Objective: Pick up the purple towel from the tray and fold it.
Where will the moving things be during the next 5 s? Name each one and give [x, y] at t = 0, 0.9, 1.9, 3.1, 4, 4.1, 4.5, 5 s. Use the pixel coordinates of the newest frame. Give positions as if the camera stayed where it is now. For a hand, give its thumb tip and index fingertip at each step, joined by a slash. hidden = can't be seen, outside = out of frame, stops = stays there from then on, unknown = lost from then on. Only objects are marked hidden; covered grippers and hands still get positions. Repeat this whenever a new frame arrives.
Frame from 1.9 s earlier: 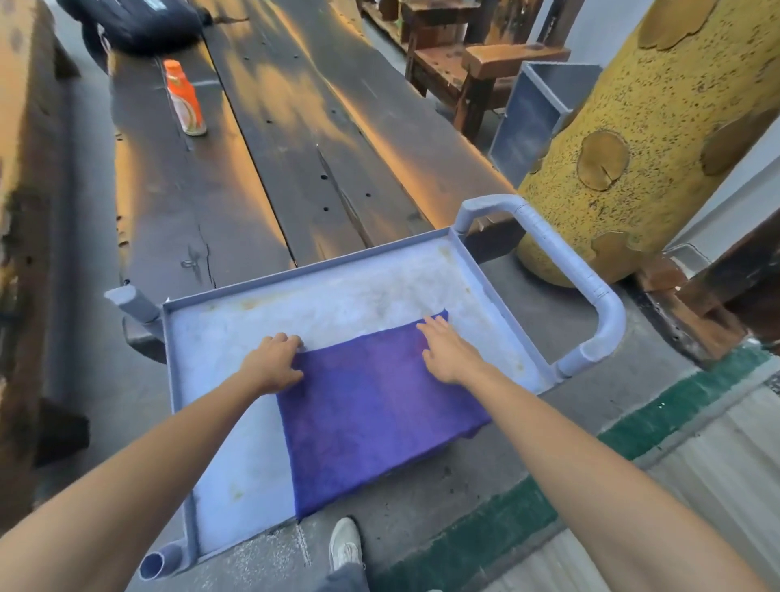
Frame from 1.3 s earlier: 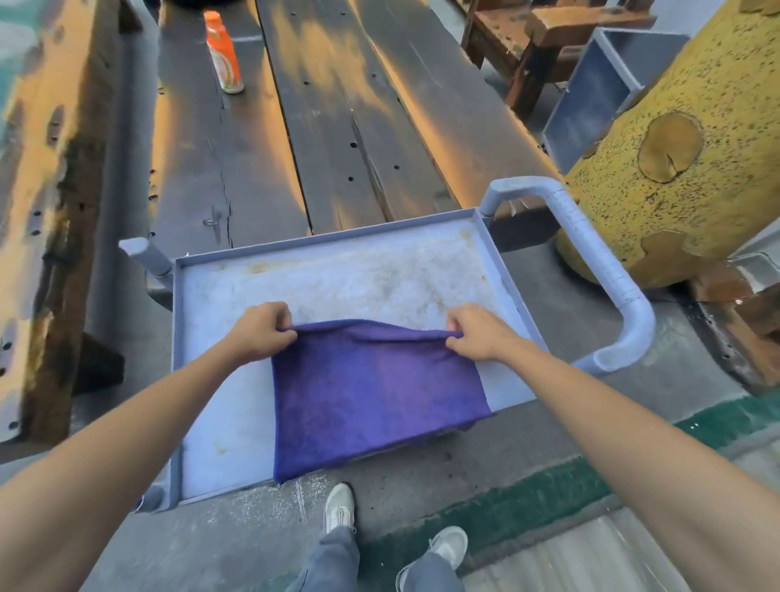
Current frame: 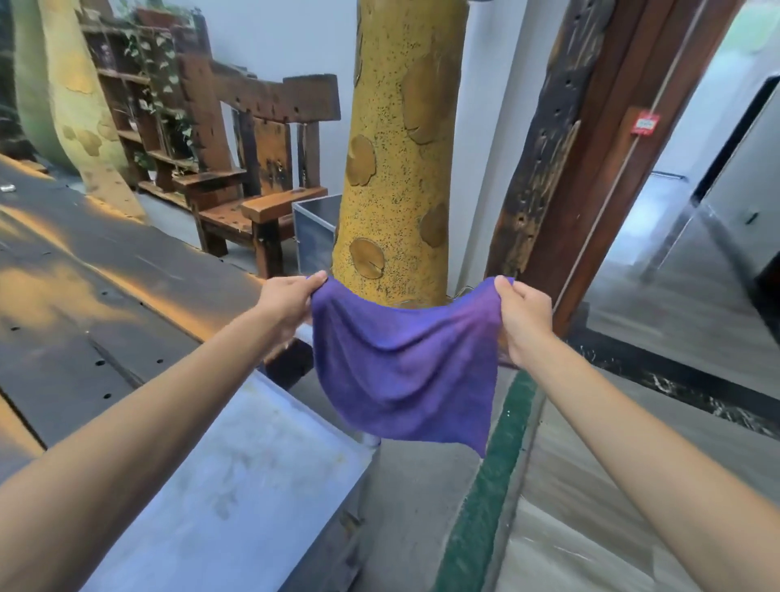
purple towel: [408, 370] [485, 368] [524, 340] [437, 223] [343, 187] [330, 187] [280, 184] [242, 174]
left hand: [328, 275]/[325, 288] [509, 289]/[511, 286] [529, 284]/[535, 281] [411, 191]/[410, 187] [319, 169]/[315, 167] [305, 168]/[302, 167] [253, 164]/[254, 165] [214, 159]/[216, 160]
right hand: [496, 277]/[496, 293] [508, 303]/[494, 265] [535, 311]/[523, 305] [453, 196]/[451, 192] [351, 167]/[346, 166] [336, 165]/[332, 165] [285, 159]/[283, 162] [246, 155]/[244, 155]

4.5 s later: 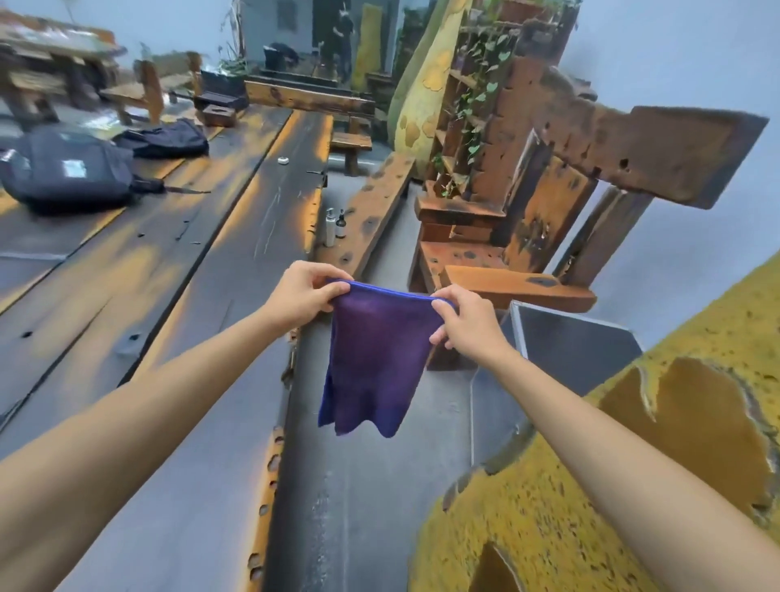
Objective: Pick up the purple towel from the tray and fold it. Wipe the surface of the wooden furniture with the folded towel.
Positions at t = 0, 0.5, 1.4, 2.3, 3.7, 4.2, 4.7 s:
purple towel: [377, 358] [381, 268] [408, 186] [461, 147] [551, 85] [553, 91] [542, 89]
left hand: [344, 288]/[351, 288] [353, 224]/[358, 225] [393, 160]/[396, 160] [454, 128]/[457, 129] [574, 49]/[579, 49] [574, 56]/[574, 73] [560, 58]/[558, 70]
right hand: [438, 301]/[432, 304] [418, 234]/[412, 233] [433, 168]/[429, 168] [480, 137]/[478, 137] [564, 62]/[574, 50] [565, 66]/[568, 69] [556, 68]/[564, 69]

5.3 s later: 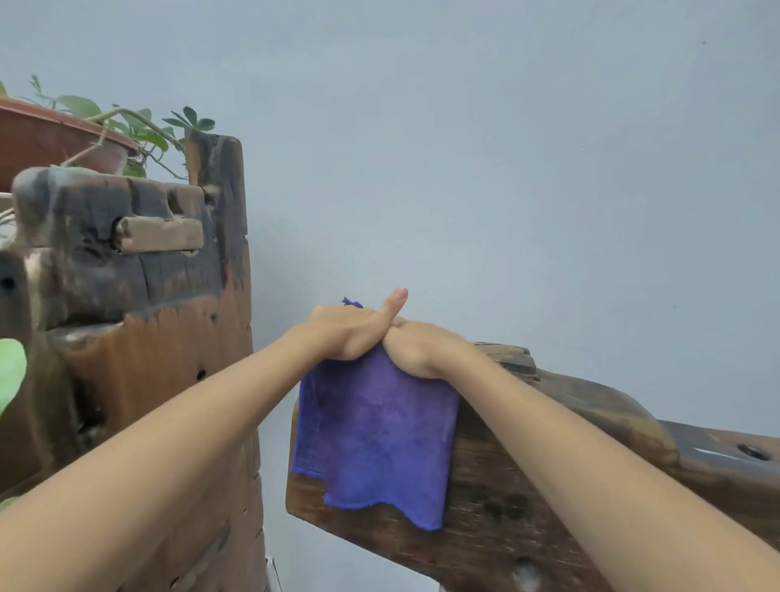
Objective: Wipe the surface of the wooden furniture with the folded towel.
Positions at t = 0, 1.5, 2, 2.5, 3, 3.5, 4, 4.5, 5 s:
purple towel: [379, 421] [437, 433] [463, 447] [499, 481] [512, 446] [557, 490] [553, 499] [559, 470] [590, 514]
left hand: [404, 290]/[402, 340] [464, 308]/[444, 343] [485, 330]/[463, 338] [526, 359]/[513, 346] [549, 318]/[526, 357] [587, 373]/[561, 355] [605, 356]/[560, 365] [604, 333]/[554, 347] [680, 400]/[612, 392]
right hand: [383, 326]/[379, 330] [437, 333]/[429, 340] [475, 351]/[465, 332] [522, 382]/[540, 373] [522, 341]/[508, 350] [575, 383]/[540, 365] [546, 358]/[524, 355] [549, 330]/[531, 334] [604, 381]/[579, 389]

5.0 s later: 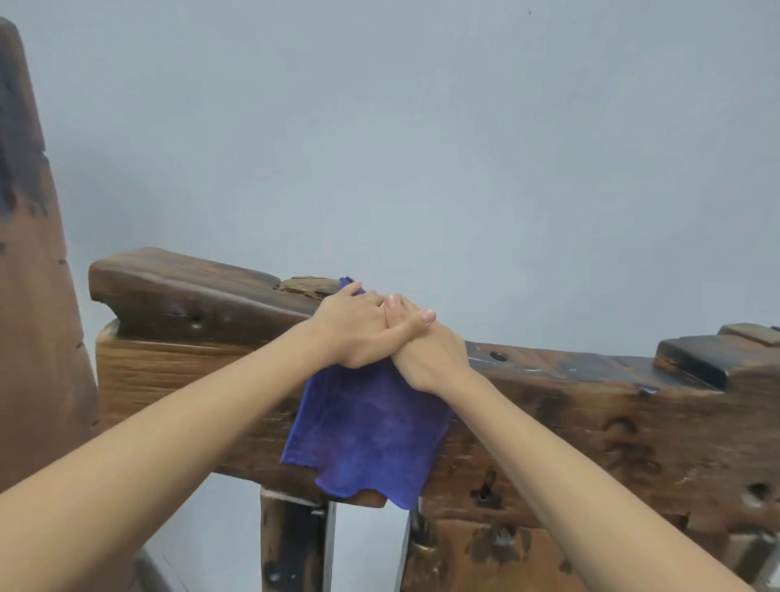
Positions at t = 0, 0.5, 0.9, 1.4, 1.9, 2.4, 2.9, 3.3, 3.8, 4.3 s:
purple towel: [369, 409] [391, 414] [419, 400] [442, 419] [482, 436] [485, 419] [517, 441] [528, 440] [518, 415] [552, 446]
left hand: [430, 313]/[409, 316] [437, 296]/[419, 330] [454, 284]/[418, 309] [486, 315]/[431, 323] [519, 341]/[472, 330] [513, 303]/[478, 324] [557, 328]/[511, 342] [555, 330]/[526, 341] [528, 319]/[506, 339] [565, 340]/[540, 347]
right hand: [389, 303]/[383, 314] [398, 310]/[385, 297] [414, 284]/[393, 299] [436, 308]/[418, 308] [466, 337]/[444, 336] [476, 320]/[461, 333] [513, 347]/[492, 354] [533, 355]/[498, 352] [535, 340]/[512, 340] [567, 360]/[534, 350]

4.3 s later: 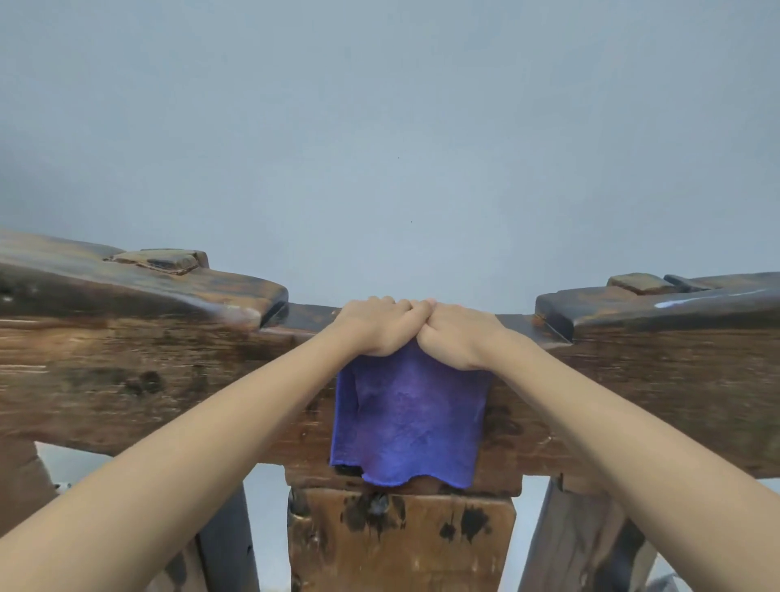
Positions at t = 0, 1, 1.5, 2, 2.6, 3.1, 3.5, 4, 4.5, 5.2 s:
purple towel: [408, 409] [414, 387] [439, 426] [443, 413] [459, 390] [459, 402] [463, 426] [476, 406] [466, 407] [478, 427]
left hand: [421, 299]/[413, 310] [438, 278]/[426, 308] [482, 343]/[456, 309] [478, 292]/[475, 318] [482, 268]/[468, 310] [495, 277]/[487, 303] [517, 362]/[483, 318] [521, 281]/[520, 308] [520, 272]/[511, 320] [476, 324]/[484, 328]
right hand: [416, 319]/[401, 312] [432, 305]/[427, 312] [463, 344]/[472, 312] [466, 318]/[482, 323] [467, 299]/[467, 314] [480, 305]/[472, 302] [489, 348]/[500, 310] [495, 325]/[484, 326] [499, 323]/[502, 318] [541, 347]/[535, 343]

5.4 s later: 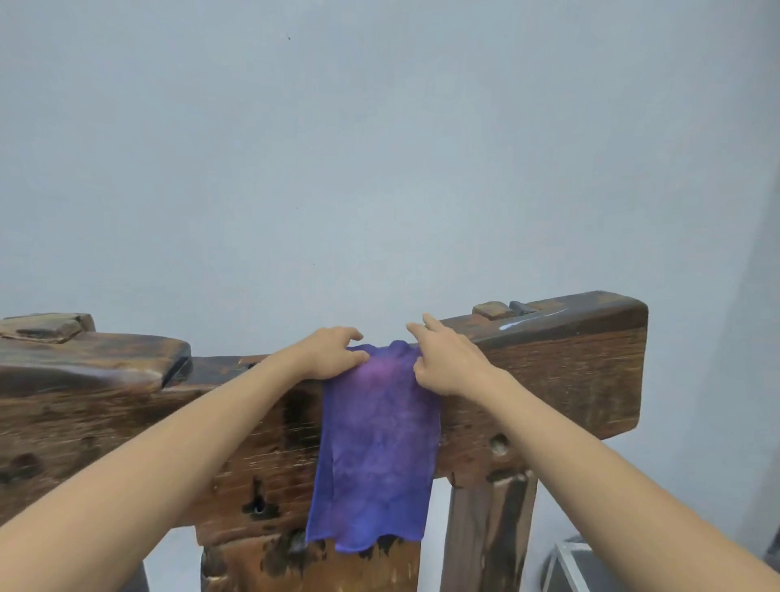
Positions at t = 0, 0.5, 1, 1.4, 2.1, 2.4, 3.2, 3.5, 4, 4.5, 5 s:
purple towel: [378, 446] [379, 457] [471, 383] [475, 354] [475, 389] [474, 394] [477, 387] [472, 375] [491, 385] [491, 374] [505, 377]
left hand: [362, 355]/[359, 339] [363, 367]/[350, 361] [426, 271]/[426, 269] [429, 242]/[437, 245] [472, 294]/[467, 304] [478, 299]/[483, 313] [493, 280]/[487, 304] [490, 277]/[479, 303] [527, 298]/[500, 313] [518, 272]/[503, 295] [540, 282]/[527, 297]
right hand: [427, 360]/[415, 334] [437, 372]/[448, 370] [520, 264]/[521, 258] [509, 240]/[506, 242] [465, 313]/[458, 320] [470, 320]/[463, 327] [471, 310]/[461, 323] [469, 305]/[463, 314] [502, 313]/[501, 321] [495, 294]/[489, 300] [514, 300]/[500, 305]

